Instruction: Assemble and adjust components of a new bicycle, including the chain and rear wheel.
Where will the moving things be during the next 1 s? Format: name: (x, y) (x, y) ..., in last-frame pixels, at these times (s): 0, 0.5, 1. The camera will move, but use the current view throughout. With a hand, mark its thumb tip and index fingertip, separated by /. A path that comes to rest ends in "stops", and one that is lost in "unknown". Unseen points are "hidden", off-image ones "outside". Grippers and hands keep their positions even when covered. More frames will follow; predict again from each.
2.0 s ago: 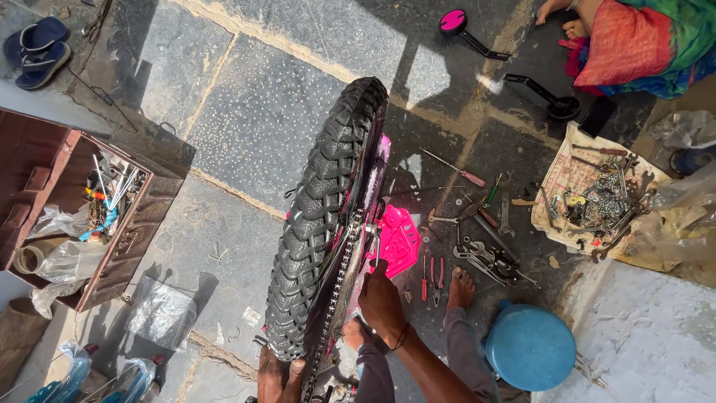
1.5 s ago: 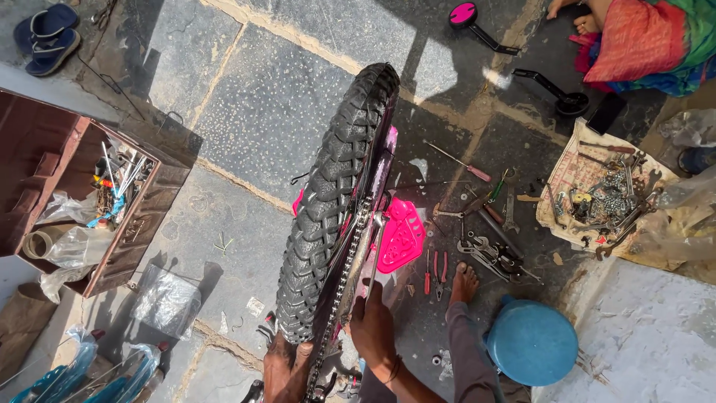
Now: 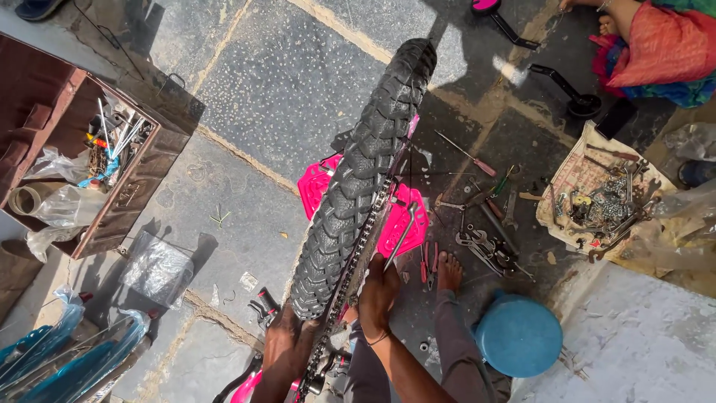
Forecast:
silver ring spanner: (401, 236) (401, 187) (508, 70)
left hand: (316, 319)/(297, 309) (278, 331)/(269, 308) (297, 284)/(297, 280)
right hand: (381, 256)/(375, 265) (388, 216)/(396, 223) (476, 89)/(454, 106)

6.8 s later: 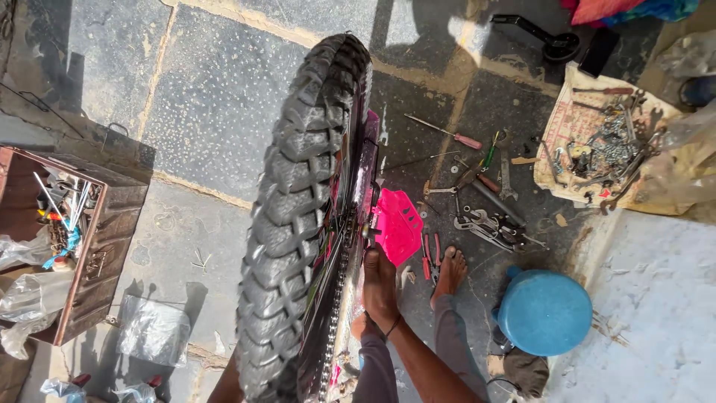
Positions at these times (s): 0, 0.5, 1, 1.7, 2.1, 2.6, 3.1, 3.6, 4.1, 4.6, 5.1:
pink bicycle: (319, 252) (395, 290) outside outside outside outside outside outside outside outside outside
silver ring spanner: (373, 241) hidden hidden hidden hidden hidden hidden (190, 179) (220, 155) (249, 191) (252, 187)
left hand: (279, 371)/(282, 372) (318, 358)/(313, 353) outside outside outside outside outside outside outside (307, 374)/(292, 353) (282, 373)/(257, 359)
right hand: (374, 251)/(368, 266) (399, 262)/(387, 283) (469, 251)/(473, 270) (471, 268)/(474, 281) (439, 222)/(440, 231) (452, 157)/(452, 171) unknown

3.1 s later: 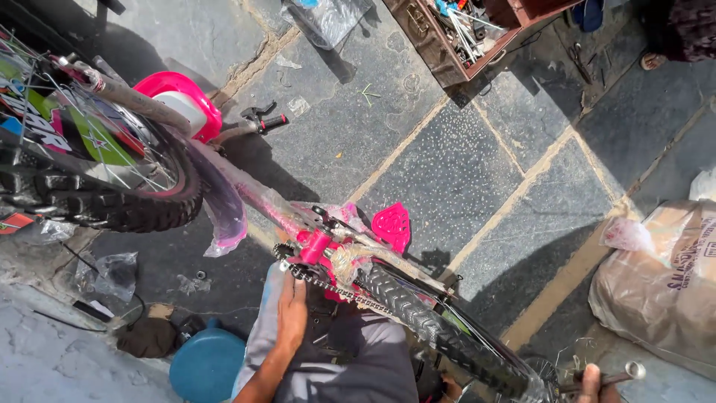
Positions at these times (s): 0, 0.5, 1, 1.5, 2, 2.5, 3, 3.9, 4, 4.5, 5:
pink bicycle: (315, 246) (304, 250) (302, 255) (309, 245) (315, 254) (308, 249) (312, 247) (314, 245) (315, 245) (312, 242) (306, 244)
silver ring spanner: hidden (529, 292) (521, 297) (480, 285) (483, 291) (505, 301) (489, 290) (485, 287) (484, 288) (497, 285) (495, 288)
left hand: (298, 279)/(287, 263) (254, 277)/(237, 263) (302, 333)/(313, 318) (345, 302)/(364, 291) (364, 292)/(387, 280) (359, 286)/(380, 272) (363, 286)/(384, 275) (364, 285)/(385, 272) (365, 284)/(387, 273) (365, 283)/(388, 273) (359, 284)/(381, 270)

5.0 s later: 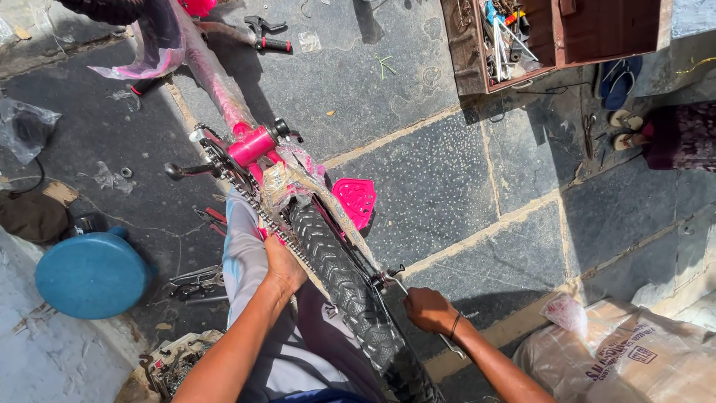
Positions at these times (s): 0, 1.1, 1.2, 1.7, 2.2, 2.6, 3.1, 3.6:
pink bicycle: (253, 148) (259, 147) (261, 150) (252, 149) (255, 157) (253, 141) (251, 152) (257, 168)
silver ring spanner: (423, 311) (415, 295) (403, 297) (401, 288) (415, 289) (408, 290) (403, 294) (434, 305)
left hand: (285, 221)/(315, 220) (286, 221)/(312, 221) (279, 222)/(303, 217) (262, 220)/(274, 214) (263, 227)/(289, 221) (260, 219)/(274, 213) (259, 223)/(276, 216) (213, 212)/(188, 195)
right hand: (408, 305)/(416, 307) (410, 300)/(415, 302) (404, 296)/(408, 299) (403, 279)/(404, 297) (411, 301)/(416, 299) (403, 297)/(404, 286) (401, 281)/(403, 301) (440, 303)/(436, 329)

